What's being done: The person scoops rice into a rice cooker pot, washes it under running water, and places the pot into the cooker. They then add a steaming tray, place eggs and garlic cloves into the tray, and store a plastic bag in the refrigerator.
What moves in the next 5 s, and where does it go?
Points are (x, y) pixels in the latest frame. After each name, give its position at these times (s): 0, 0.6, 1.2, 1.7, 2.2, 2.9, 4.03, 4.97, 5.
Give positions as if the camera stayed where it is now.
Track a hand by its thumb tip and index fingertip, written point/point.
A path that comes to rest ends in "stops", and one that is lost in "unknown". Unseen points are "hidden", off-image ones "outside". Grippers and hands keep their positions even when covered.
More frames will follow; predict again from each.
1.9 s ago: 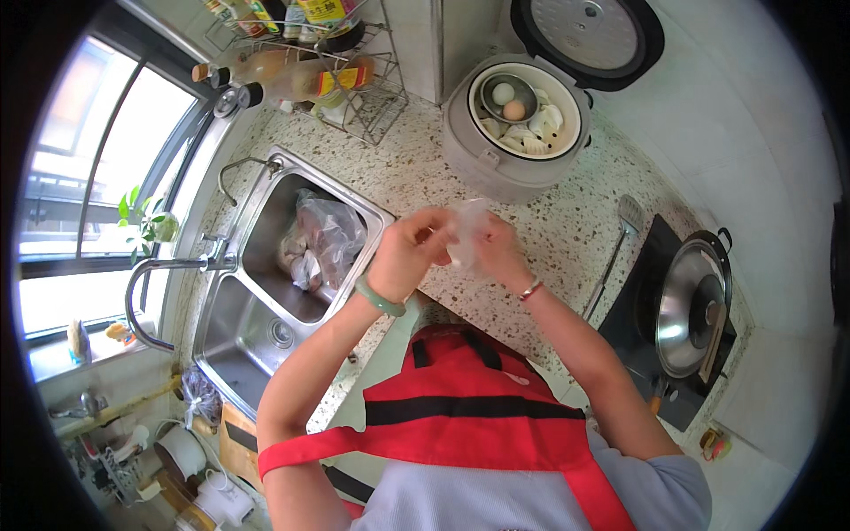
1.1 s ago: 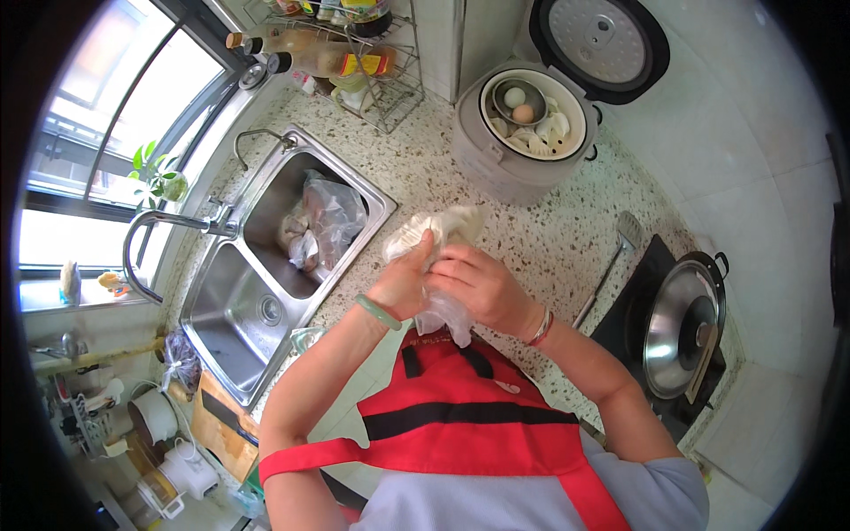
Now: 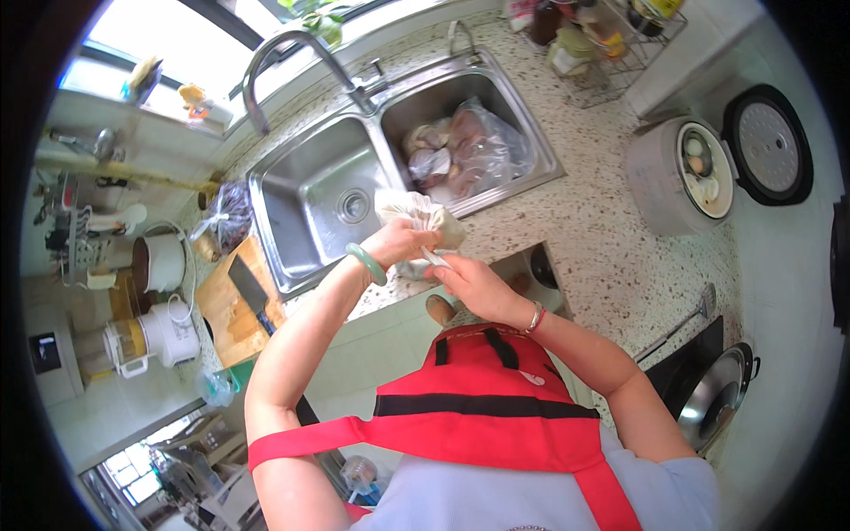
clear plastic bag of white dumplings: (420, 223) (291, 280) (250, 309) (254, 333) (242, 339) (233, 397) (207, 470) (190, 457) (189, 456)
left hand: (439, 230)/(436, 247) (295, 298)/(294, 301) (242, 306)/(237, 301) (236, 329)/(230, 310) (239, 346)/(231, 342) (237, 398)/(235, 395) (208, 479)/(205, 461) (184, 456)/(187, 450) (184, 456)/(186, 450)
right hand: (437, 270)/(431, 274) (305, 318)/(303, 310) (251, 304)/(247, 302) (233, 301)/(233, 298) (242, 338)/(252, 333) (240, 395)/(244, 387) (196, 464)/(197, 463) (184, 454)/(181, 447) (183, 453)/(181, 446)

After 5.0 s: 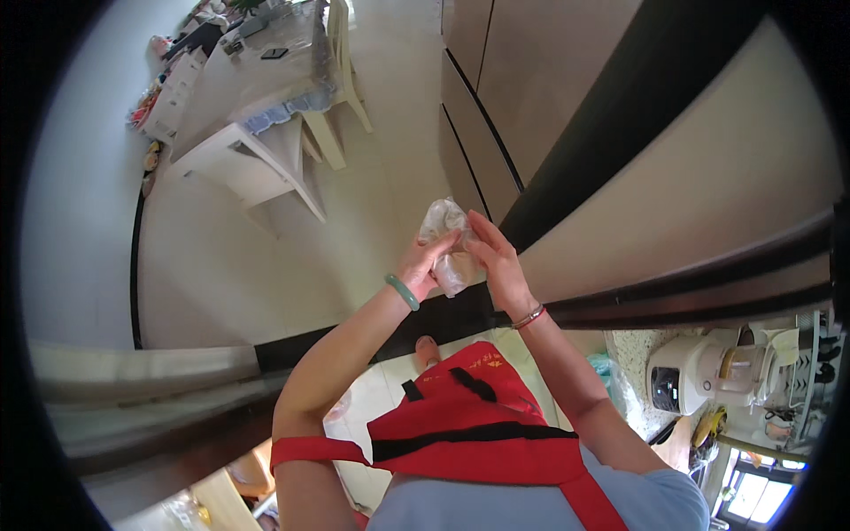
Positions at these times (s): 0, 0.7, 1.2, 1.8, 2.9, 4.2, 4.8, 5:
clear plastic bag of white dumplings: (448, 243) (451, 134) (456, 124) (455, 120) (474, 153) (481, 143) hidden hidden
refrigerator freezer drawer: (475, 150) (475, 150) (475, 150) (475, 140) (444, 131) (441, 142) (458, 141) (458, 142)
left hand: (458, 232)/(456, 223) (456, 123)/(452, 125) (461, 112)/(457, 116) (460, 109)/(462, 113) (490, 140)/(487, 147) (431, 136)/(421, 150) (446, 129)/(434, 139) (448, 129)/(438, 138)
right hand: (473, 241)/(473, 214) (489, 142)/(473, 146) (487, 137)/(464, 136) (494, 141)/(485, 142) (445, 147)/(431, 150) (442, 158)/(431, 155) (457, 159)/(444, 154) (461, 159)/(448, 152)

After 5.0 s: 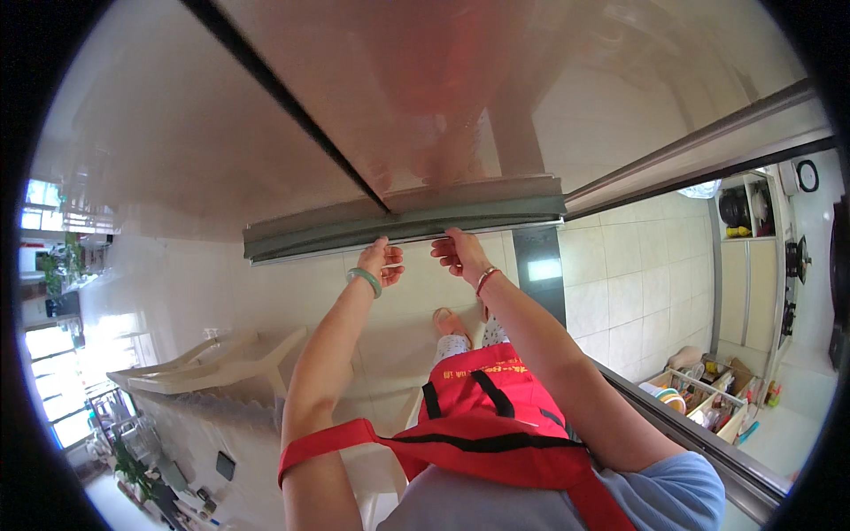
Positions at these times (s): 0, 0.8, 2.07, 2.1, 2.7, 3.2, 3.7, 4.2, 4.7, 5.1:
left hand: (384, 235)/(398, 252) (369, 217)/(383, 233) (738, 259)/(733, 264) (743, 257)/(738, 262) (786, 272)/(784, 277) (788, 261)/(787, 266) (789, 308)/(787, 310) (785, 316)/(782, 319) (772, 340)/(768, 343) (761, 344)/(758, 346)
right hand: (449, 230)/(435, 245) (437, 211)/(427, 222) (720, 285)/(716, 278) (725, 288)/(722, 280) (733, 348)/(731, 342) (763, 323)/(761, 318) (765, 347)/(764, 343) (761, 352)/(761, 348) (721, 393)/(714, 399) (704, 400)/(701, 401)

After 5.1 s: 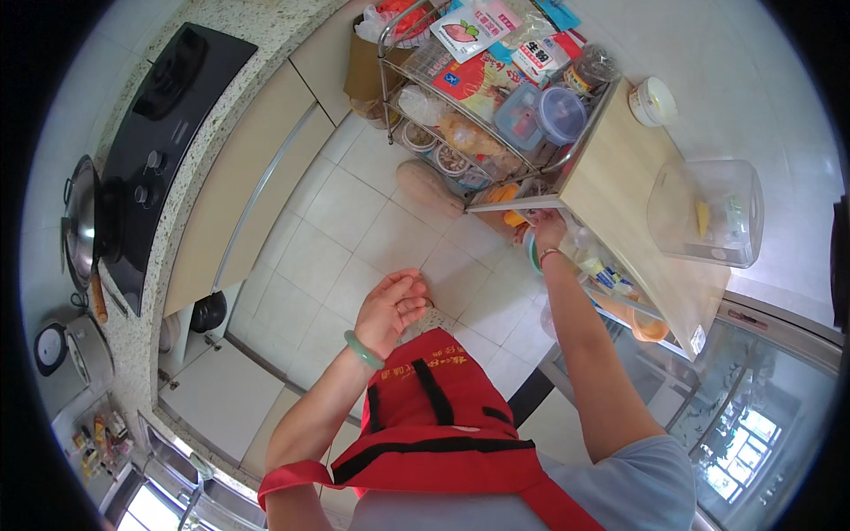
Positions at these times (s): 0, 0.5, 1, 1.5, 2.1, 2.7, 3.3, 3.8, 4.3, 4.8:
small clear bag of red dates: hidden (537, 238) (506, 241) (301, 293) (164, 435) (141, 436) (112, 403) (106, 395) stops
left hand: (405, 279)/(413, 272) (465, 253)/(469, 246) (493, 225)/(492, 227) (270, 277)/(303, 247) (157, 444)/(151, 420) (141, 444)/(138, 430) (112, 414)/(112, 407) (105, 403)/(106, 398) (105, 403)/(105, 394) (99, 403)/(99, 398)
right hand: (535, 207)/(537, 208) (542, 214)/(546, 214) (535, 252)/(535, 252) (327, 318)/(324, 307) (173, 447)/(162, 438) (142, 444)/(141, 440) (109, 405)/(108, 400) (104, 398)/(106, 392) (97, 383)/(94, 384) (103, 390)/(99, 382)

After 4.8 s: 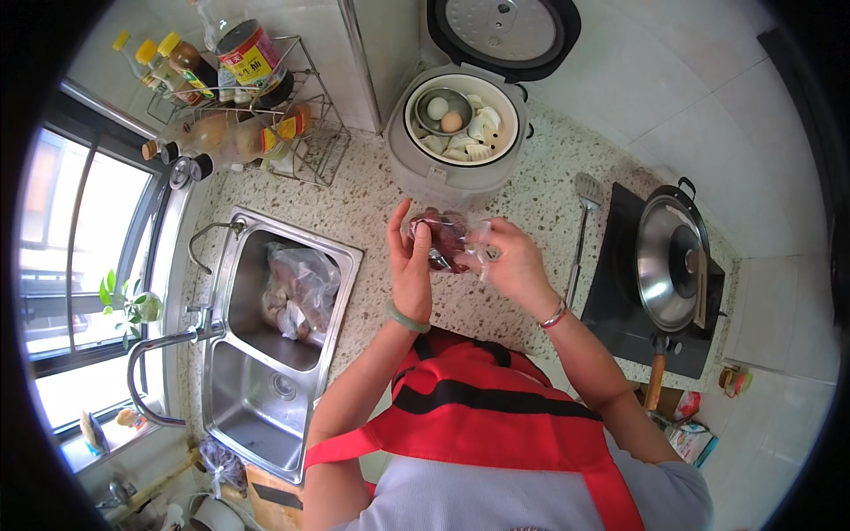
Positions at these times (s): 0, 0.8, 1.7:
small clear bag of red dates: (446, 240) (451, 218) (462, 202)
left hand: (419, 225)/(408, 201) (411, 205)/(414, 191) (429, 191)/(430, 179)
right hand: (464, 257)/(471, 240) (497, 138)/(503, 134) (498, 206)/(486, 195)

